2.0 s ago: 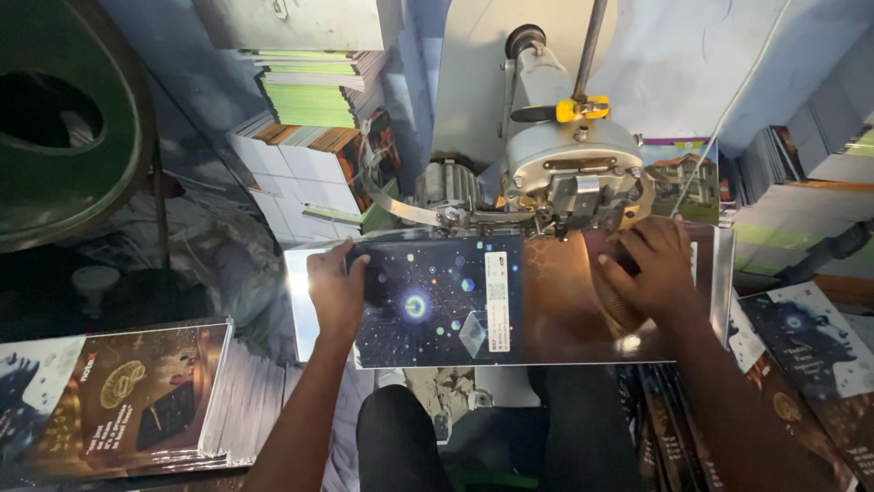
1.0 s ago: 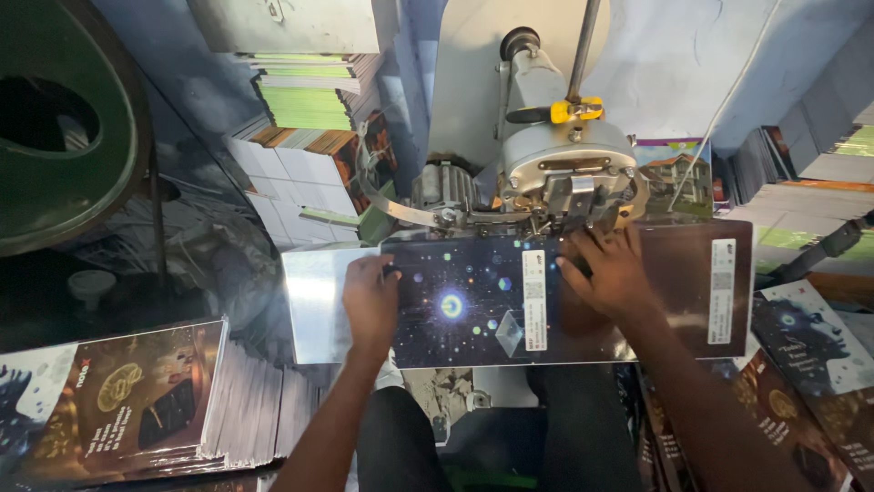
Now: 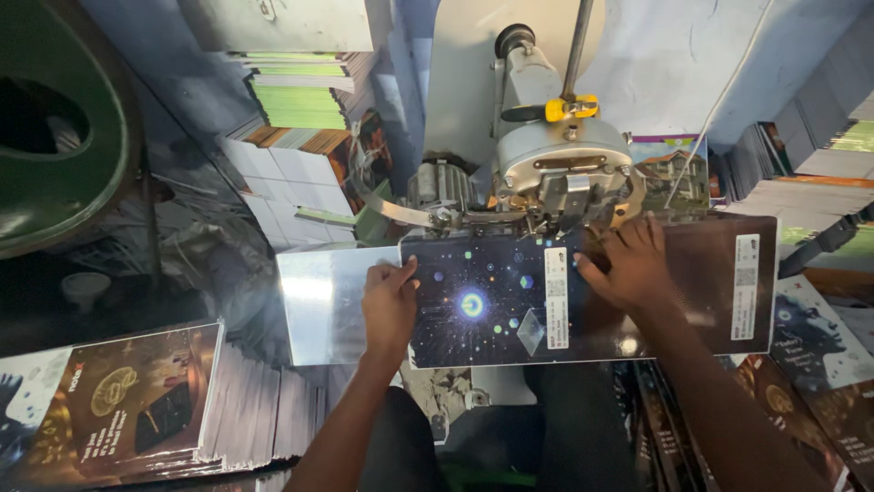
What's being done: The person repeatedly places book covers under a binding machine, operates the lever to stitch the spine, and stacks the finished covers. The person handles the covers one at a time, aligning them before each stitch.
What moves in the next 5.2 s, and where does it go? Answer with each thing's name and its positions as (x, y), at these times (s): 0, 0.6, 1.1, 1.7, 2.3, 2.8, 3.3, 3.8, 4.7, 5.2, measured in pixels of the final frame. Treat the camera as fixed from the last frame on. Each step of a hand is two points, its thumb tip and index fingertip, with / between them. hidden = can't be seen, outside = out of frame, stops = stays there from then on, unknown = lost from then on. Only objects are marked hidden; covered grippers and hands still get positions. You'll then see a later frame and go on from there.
long glossy blue and brown booklet: (590, 292) (635, 290) (651, 288) (680, 288) (705, 286) (709, 288) (706, 287) (755, 287) outside outside
left hand: (414, 278)/(415, 259) (452, 285)/(457, 257) (468, 284)/(474, 258) (496, 288)/(500, 256) (518, 295)/(526, 258) (515, 296)/(526, 256) (516, 297)/(528, 259) (518, 298)/(527, 257) (526, 305)/(531, 257) (529, 306)/(533, 257)
right hand: (578, 259)/(597, 223) (571, 263)/(586, 224) (588, 261)/(603, 232) (554, 264)/(569, 230) (584, 260)/(594, 226) (590, 261)/(597, 229) (683, 270)/(663, 217) (719, 270)/(694, 206) outside outside

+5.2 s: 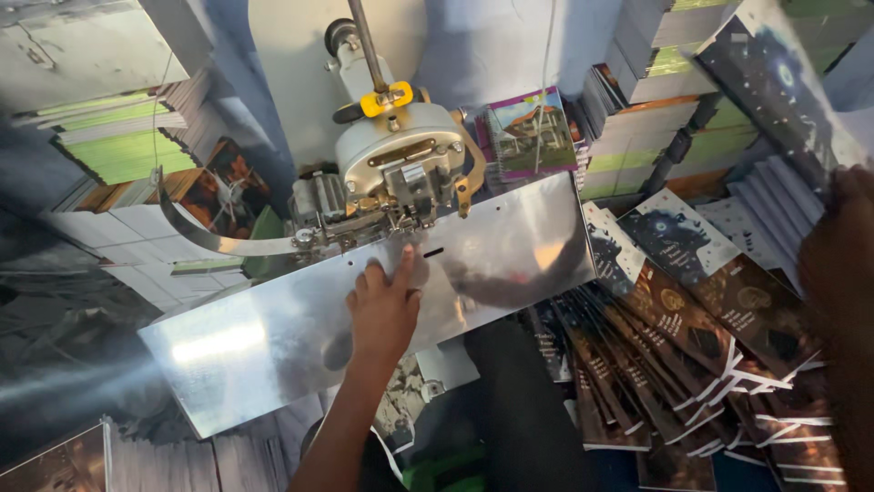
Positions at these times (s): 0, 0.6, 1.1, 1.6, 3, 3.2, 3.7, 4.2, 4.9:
long glossy blue and brown booklet: (817, 157) (716, 280) (716, 280) (716, 280) hidden hidden hidden hidden hidden
long glossy blue and brown booklet: (55, 471) (55, 471) (55, 471) (55, 471) (55, 471) (55, 471) outside outside outside
left hand: (420, 298)/(409, 250) (420, 299)/(408, 250) (417, 297)/(406, 248) (357, 326)/(343, 284) outside outside outside outside outside/(137, 489)
right hand: (833, 217)/(831, 207) (626, 292)/(622, 254) (556, 250)/(555, 206) (449, 250)/(446, 209) (425, 251)/(432, 214) (417, 264)/(426, 221) (311, 376)/(296, 349) outside/(156, 486) (176, 451)/(165, 435)

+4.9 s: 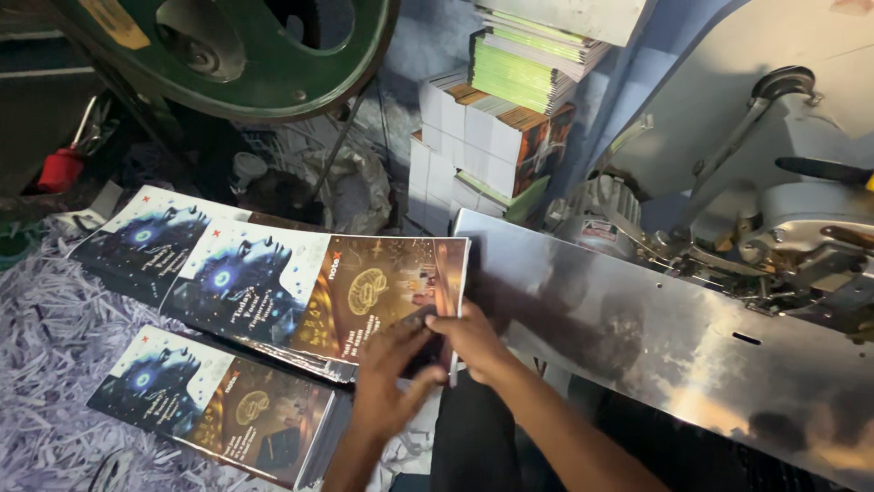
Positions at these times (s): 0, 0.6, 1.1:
long glossy blue and brown booklet: (314, 298) (349, 289) (355, 287)
left hand: (441, 375)/(424, 331) (410, 247)/(412, 229) (406, 248)/(406, 235)
right hand: (430, 320)/(424, 301) (480, 316)/(477, 294) (485, 312)/(520, 260)

